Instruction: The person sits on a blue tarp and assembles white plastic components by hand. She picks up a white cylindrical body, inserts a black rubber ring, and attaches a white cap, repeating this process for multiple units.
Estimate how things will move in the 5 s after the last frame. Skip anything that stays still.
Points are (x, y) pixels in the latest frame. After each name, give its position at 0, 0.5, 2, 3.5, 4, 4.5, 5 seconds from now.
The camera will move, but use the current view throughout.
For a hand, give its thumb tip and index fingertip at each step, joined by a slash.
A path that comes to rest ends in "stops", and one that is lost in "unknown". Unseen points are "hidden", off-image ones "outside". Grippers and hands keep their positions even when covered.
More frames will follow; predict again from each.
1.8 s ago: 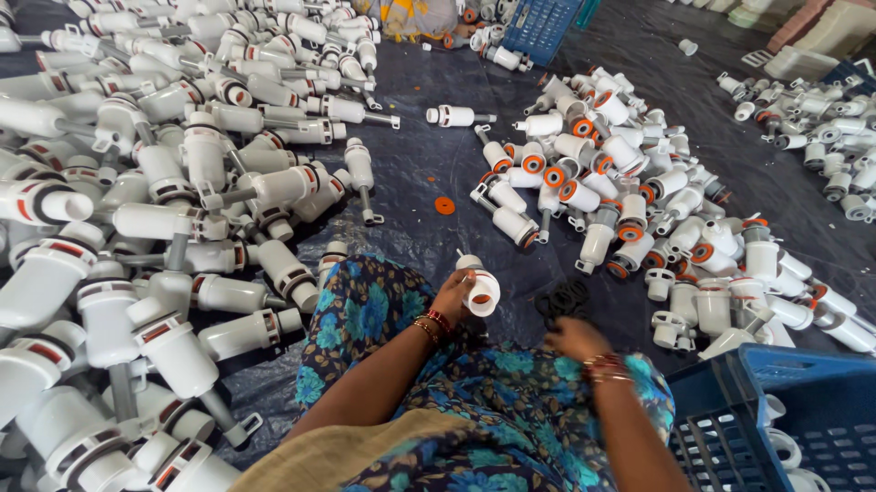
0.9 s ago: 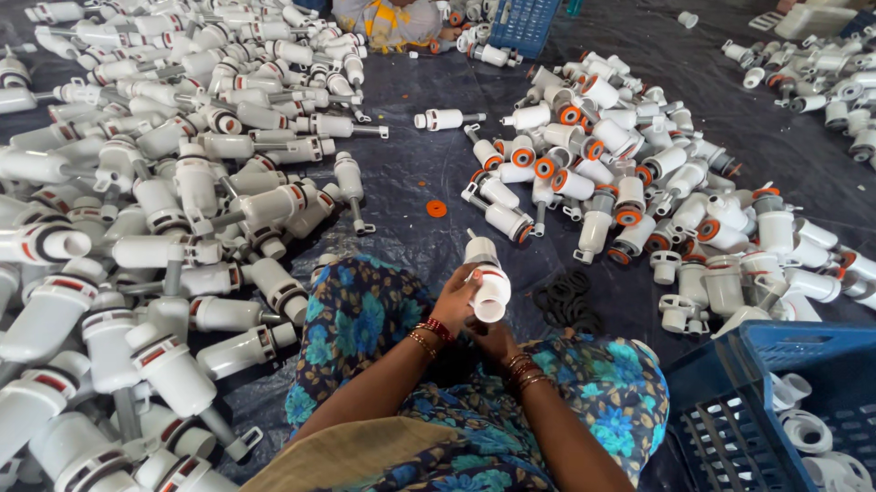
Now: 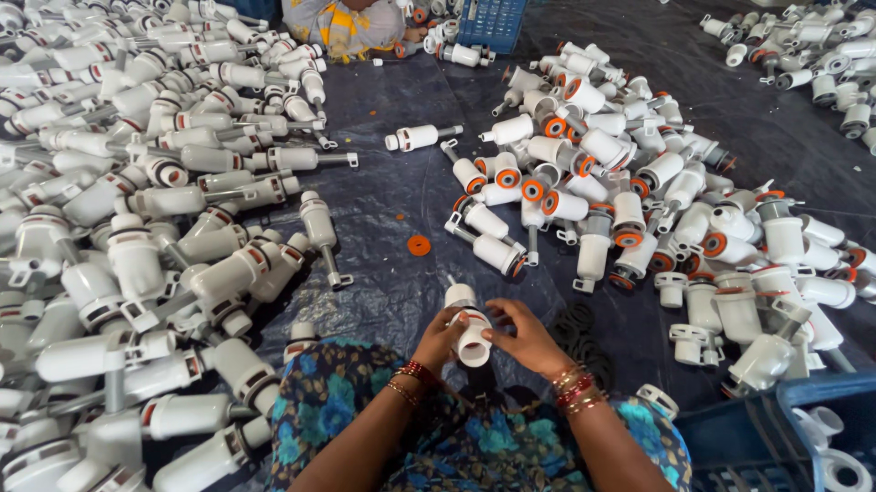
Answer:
left hand: (464, 317)/(468, 312) (471, 318)/(473, 318) (471, 320)/(473, 315) (472, 326)/(469, 319) (472, 336)/(470, 321) (471, 340)/(469, 327) (459, 334)/(457, 319)
right hand: (487, 330)/(491, 309) (486, 324)/(485, 311) (485, 320)/(484, 311) (484, 326)/(483, 319) stops

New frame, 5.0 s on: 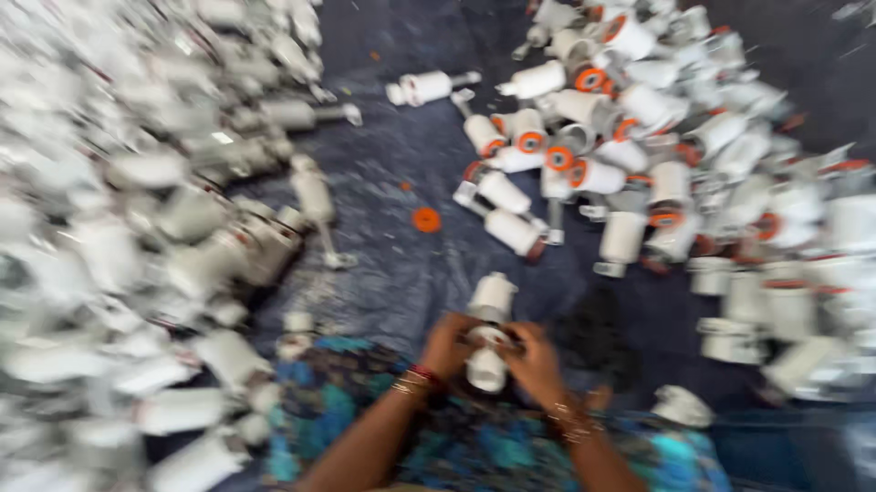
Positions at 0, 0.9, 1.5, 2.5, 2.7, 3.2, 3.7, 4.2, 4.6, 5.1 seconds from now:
left hand: (473, 339)/(471, 321) (484, 355)/(481, 340) (482, 339)/(477, 321) (477, 327)/(477, 314) (475, 336)/(475, 325) (484, 336)/(481, 326) (483, 328)/(487, 319) (478, 325)/(478, 315) (485, 335)/(485, 320) (484, 332)/(487, 318)
right hand: (492, 345)/(500, 328) (484, 356)/(490, 344) (499, 340)/(499, 330) (506, 334)/(501, 325) (495, 343)/(499, 328) (503, 340)/(502, 331) (514, 332)/(511, 320) (510, 334)/(511, 320) stops

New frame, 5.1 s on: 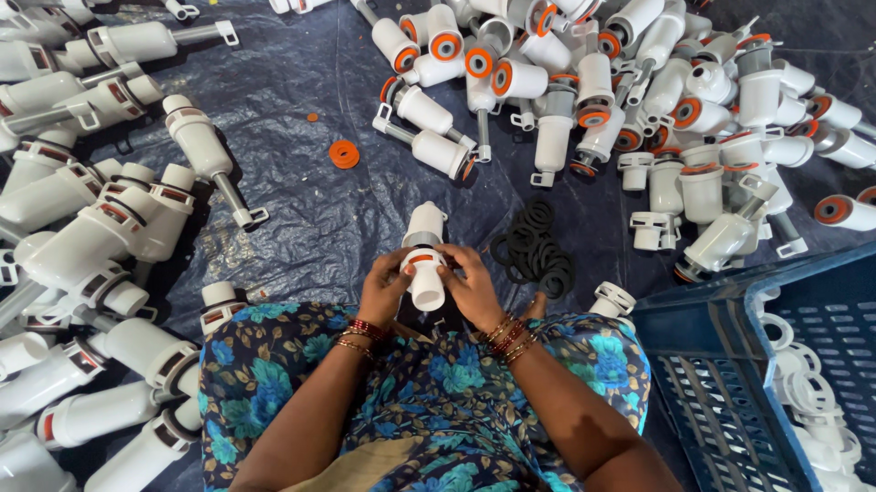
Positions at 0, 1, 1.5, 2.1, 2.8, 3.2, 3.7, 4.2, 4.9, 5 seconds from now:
white plastic flush valve with slotted cap: (424, 254) (418, 263) (421, 260) (416, 259) (416, 258) (412, 269) (415, 287) (401, 285) stops
left hand: (412, 267)/(413, 251) (412, 283)/(410, 265) (417, 276)/(411, 260) (403, 270)/(397, 258) (409, 273)/(401, 258) (409, 295)/(410, 281) (417, 319)/(409, 305) (401, 315)/(400, 299) stops
right hand: (437, 268)/(437, 249) (420, 287)/(426, 270) (433, 273)/(435, 259) (431, 280)/(430, 265) (431, 277)/(432, 259) (415, 303)/(422, 282) (417, 317)/(420, 298) (409, 322)/(414, 303) stops

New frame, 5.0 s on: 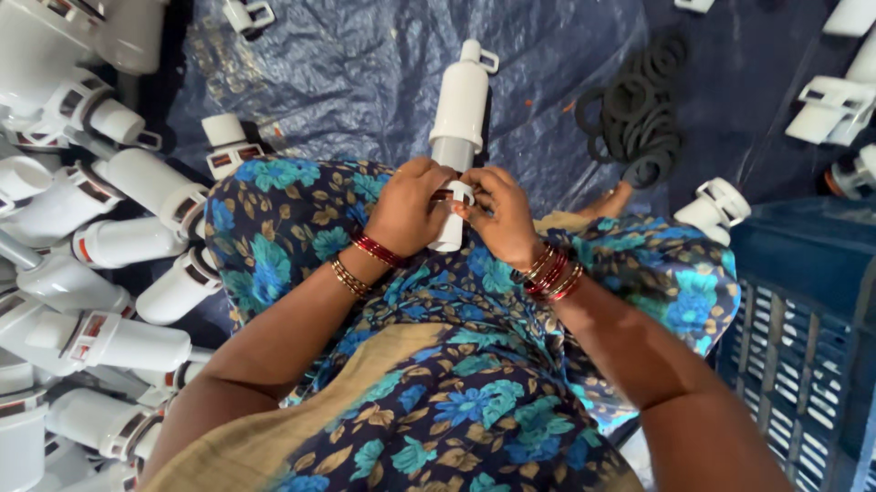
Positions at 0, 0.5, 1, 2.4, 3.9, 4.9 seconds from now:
white plastic flush valve with slotted cap: (454, 150) (468, 116) (475, 116) (470, 104) (458, 119) (465, 131)
left hand: (448, 199)/(456, 173) (473, 196)/(449, 114) (479, 189)/(453, 91) (478, 157)/(444, 84) (338, 119)/(429, 86) (454, 112)/(447, 57)
right hand: (454, 203)/(460, 177) (481, 152)/(490, 122) (486, 144)/(490, 106) (488, 131)/(487, 95) (526, 158)/(588, 41) (476, 181)/(524, 109)

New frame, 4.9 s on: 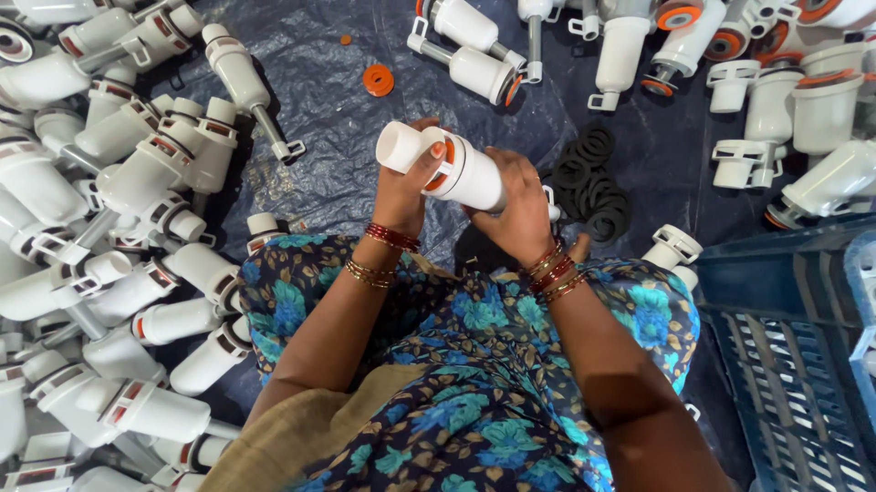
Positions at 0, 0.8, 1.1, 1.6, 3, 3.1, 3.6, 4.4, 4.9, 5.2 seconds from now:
white plastic flush valve with slotted cap: (452, 169) (462, 183) (452, 167) (464, 178) (471, 182) (476, 181) (476, 179) (478, 189) (474, 205) (467, 168)
left hand: (440, 149)/(435, 126) (469, 173)/(468, 138) (453, 140)/(446, 132) (468, 171)/(461, 127) (481, 163)/(472, 125) (485, 164)/(477, 124) (487, 173)/(477, 144) (490, 174)/(483, 139) (486, 200)/(482, 164) (479, 144)/(457, 123)
right hand: (467, 210)/(489, 151) (465, 224)/(485, 164) (456, 209)/(489, 153) (455, 234)/(482, 164) (468, 249)/(470, 170) (470, 243)/(476, 168) (472, 226)/(497, 160) (469, 248)/(470, 170) (470, 264)/(459, 180) (454, 208)/(491, 144)

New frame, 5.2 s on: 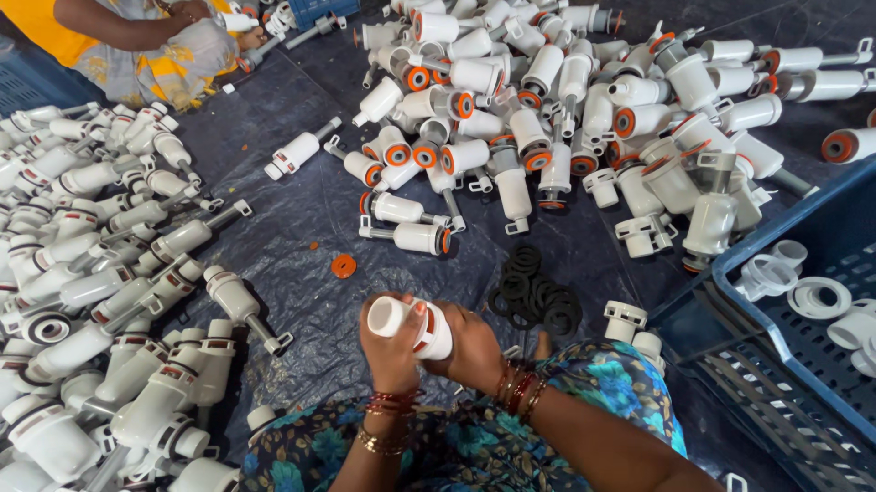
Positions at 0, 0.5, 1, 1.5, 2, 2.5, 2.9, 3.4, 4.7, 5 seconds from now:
white plastic flush valve with slotted cap: (418, 328) (428, 341) (425, 342) (431, 344) (427, 337) (435, 362) (421, 323) (426, 340) (437, 331) (424, 322)
left hand: (418, 308)/(398, 298) (435, 340)/(422, 320) (434, 326)/(413, 313) (443, 325)/(420, 311) (431, 318)/(408, 302) (444, 350)/(429, 325) (425, 304)/(404, 292) (430, 329)/(413, 311) (456, 338)/(438, 315) (448, 325)/(425, 307)
right hand: (420, 363)/(432, 304) (431, 381)/(432, 323) (429, 385)/(435, 321) (437, 388)/(434, 333) (432, 366)/(444, 309) (447, 411)/(426, 335) (424, 351)/(432, 300) (421, 373)/(422, 319) (504, 286)/(513, 257) (528, 298)/(537, 261)

